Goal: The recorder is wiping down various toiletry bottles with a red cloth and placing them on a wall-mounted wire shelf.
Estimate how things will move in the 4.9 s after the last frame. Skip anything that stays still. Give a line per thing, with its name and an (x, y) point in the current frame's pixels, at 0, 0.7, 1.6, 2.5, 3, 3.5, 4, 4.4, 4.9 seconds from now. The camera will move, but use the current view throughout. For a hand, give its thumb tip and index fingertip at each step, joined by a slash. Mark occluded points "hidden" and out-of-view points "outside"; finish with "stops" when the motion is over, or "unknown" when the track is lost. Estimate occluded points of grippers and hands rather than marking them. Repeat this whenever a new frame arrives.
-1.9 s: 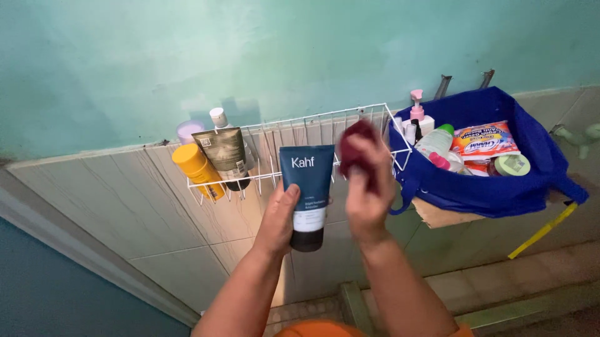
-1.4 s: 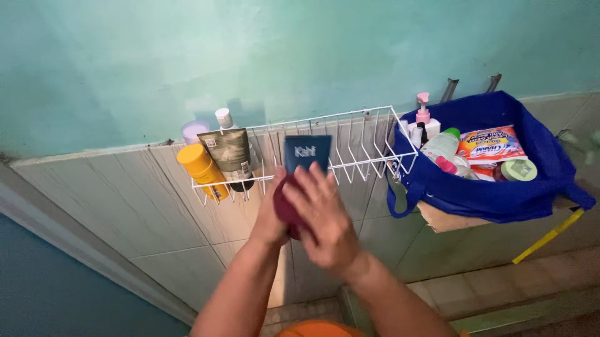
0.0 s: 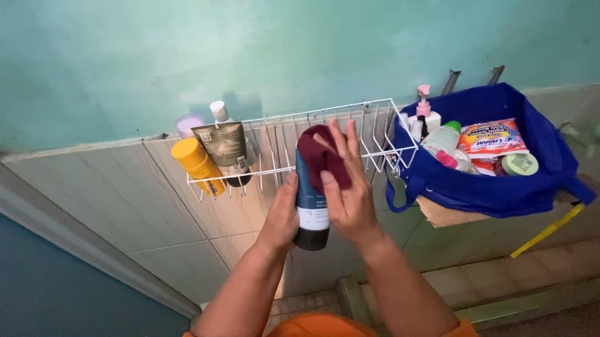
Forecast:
dark blue Kahf tube: (311, 198) (310, 194) (303, 183) (314, 193) (311, 200) (308, 194) (288, 179) (316, 202) (309, 201)
dark red cloth: (321, 156) (323, 160) (323, 167) (320, 157) (307, 161) (299, 187) (285, 229) (323, 161) (317, 170)
left hand: (288, 175)/(313, 167) (286, 173)/(314, 169) (292, 164)/(294, 139) (295, 178)/(315, 172) (292, 180)/(311, 170) (292, 182)/(306, 167) (256, 163)/(291, 145) (295, 187)/(316, 178) (284, 183)/(307, 172)
right hand: (326, 174)/(319, 140) (329, 176)/(321, 142) (324, 183)/(322, 156) (333, 180)/(318, 152) (317, 180)/(305, 155) (315, 201)/(297, 176) (289, 243)/(281, 221) (329, 176)/(320, 154) (330, 186)/(315, 163)

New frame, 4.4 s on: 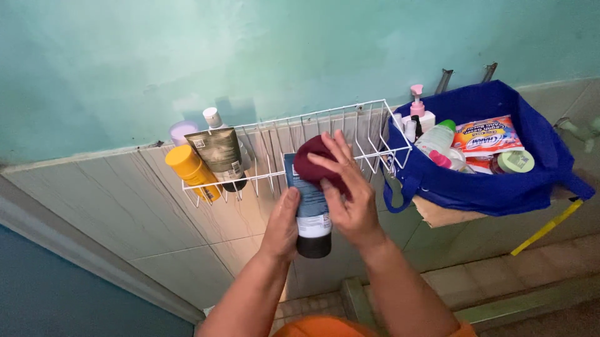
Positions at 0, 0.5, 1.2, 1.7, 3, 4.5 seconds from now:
dark blue Kahf tube: (312, 204) (305, 204) (303, 199) (311, 200) (301, 215) (289, 202)
dark red cloth: (317, 163) (311, 172) (316, 176) (315, 189) (294, 194) (276, 240)
left hand: (291, 189)/(312, 179) (280, 186)/(303, 174) (284, 186)/(303, 177) (297, 184)/(305, 160) (275, 201)/(295, 192) (260, 199)/(284, 186)
right hand: (323, 178)/(313, 156) (324, 188)/(308, 165) (325, 192)/(313, 171) (322, 205)/(311, 183) (309, 211)/(290, 189) (285, 257)/(272, 233)

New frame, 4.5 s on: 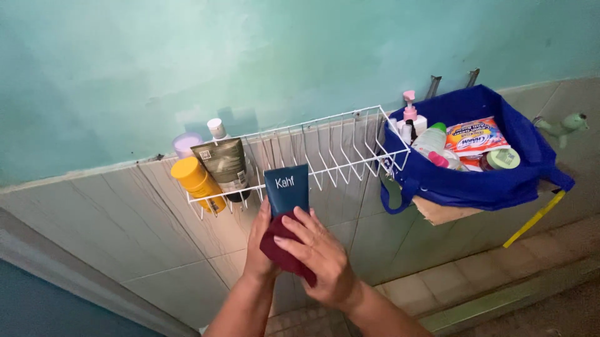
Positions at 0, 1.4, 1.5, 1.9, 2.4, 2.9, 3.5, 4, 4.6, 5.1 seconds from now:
dark blue Kahf tube: (290, 208) (298, 223) (290, 222) (289, 225) (282, 220) (279, 212) (274, 208) (265, 204) stops
dark red cloth: (283, 245) (301, 176) (285, 200) (280, 181) (294, 186) (290, 194) (285, 189) (282, 213) (278, 241) (279, 235)
left hand: (262, 207)/(284, 192) (271, 210)/(295, 199) (261, 210)/(282, 198) (262, 209)/(286, 205) (251, 205)/(280, 191) (255, 198)/(281, 185) (250, 196)/(270, 175) (244, 196)/(261, 180) (240, 191)/(256, 171) (250, 191)/(254, 171)
right hand: (293, 261)/(279, 238) (314, 188)/(306, 171) (300, 213)/(288, 197) (295, 196)/(280, 178) (306, 197)/(295, 180) (308, 209)/(293, 189) (300, 202)/(285, 186) (296, 227)/(281, 209) (292, 252)/(271, 236) (291, 247)/(274, 230)

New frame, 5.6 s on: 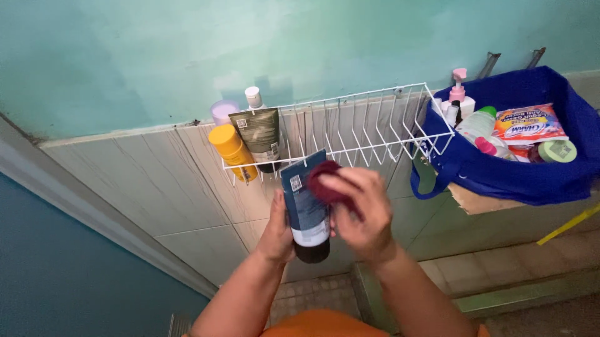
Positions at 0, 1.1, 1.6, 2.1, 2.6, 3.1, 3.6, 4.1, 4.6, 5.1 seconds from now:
dark blue Kahf tube: (307, 207) (307, 211) (305, 210) (296, 197) (290, 190) (290, 187) (291, 191) (294, 191) (310, 192) (315, 210)
dark red cloth: (327, 183) (326, 175) (321, 183) (292, 203) (306, 197) (307, 204) (307, 207) (309, 211) (315, 212) (333, 177)
left hand: (274, 191)/(325, 196) (277, 184)/(321, 190) (274, 183)/(314, 181) (263, 179)/(302, 175) (266, 175)/(297, 167) (262, 170)/(290, 165) (273, 177)/(286, 158) (278, 176)/(291, 165) (296, 178)/(312, 159) (289, 190)/(328, 195)
right hand: (339, 199)/(329, 177) (333, 190)/(323, 169) (331, 197)/(317, 178) (307, 225)/(291, 203) (324, 213)/(307, 194) (323, 221)/(305, 201) (324, 223)/(306, 205) (326, 227)/(309, 210) (321, 226)/(309, 207) (339, 192)/(333, 168)

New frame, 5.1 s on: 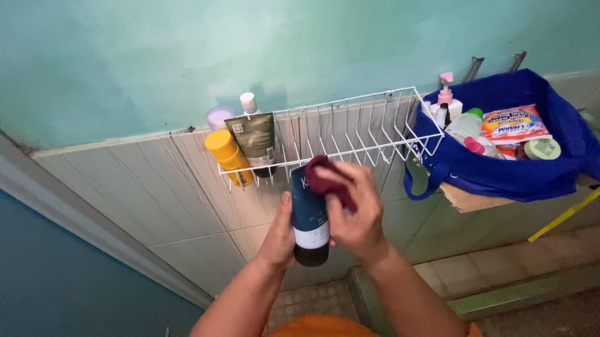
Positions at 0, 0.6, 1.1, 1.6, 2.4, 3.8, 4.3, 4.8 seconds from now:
dark blue Kahf tube: (310, 213) (295, 194) (286, 183) (313, 213) (304, 212) (334, 195) (328, 171) (331, 175)
dark red cloth: (326, 180) (298, 198) (299, 221) (312, 186) (336, 188) (344, 164) (331, 202) (335, 175)
left hand: (284, 194)/(323, 198) (269, 186)/(305, 182) (254, 172)/(295, 166) (293, 200)/(313, 182) (270, 194)/(308, 191) (310, 178)/(330, 166) (300, 168)/(333, 160) (305, 169)/(326, 157)
right hand: (333, 195)/(326, 170) (315, 215)/(299, 197) (315, 236)/(295, 220) (323, 204)/(306, 183) (337, 199)/(332, 179) (353, 179)/(344, 159) (348, 219)/(331, 203) (351, 194)/(338, 173)

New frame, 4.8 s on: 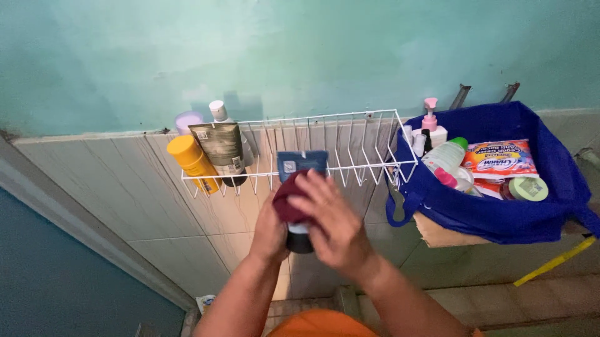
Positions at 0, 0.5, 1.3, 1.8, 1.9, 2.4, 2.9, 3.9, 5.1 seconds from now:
dark blue Kahf tube: (301, 195) (310, 208) (314, 208) (328, 203) (322, 200) (321, 200) (310, 168) (265, 124) (265, 139)
dark red cloth: (294, 198) (310, 174) (320, 176) (339, 156) (328, 168) (347, 169) (338, 131) (279, 97) (281, 105)
left hand: (275, 186)/(300, 176) (286, 192)/(306, 176) (293, 193)/(310, 172) (320, 190)/(325, 169) (308, 185)/(316, 163) (309, 186)/(318, 171) (313, 160)/(310, 135) (242, 108)/(234, 74) (259, 133)/(258, 110)
right hand: (310, 219)/(295, 196) (323, 191)/(310, 166) (333, 195)/(321, 169) (350, 167)/(339, 146) (345, 180)/(332, 160) (351, 180)/(346, 148) (331, 141)/(326, 116) (280, 107)/(280, 86) (282, 114)/(272, 91)

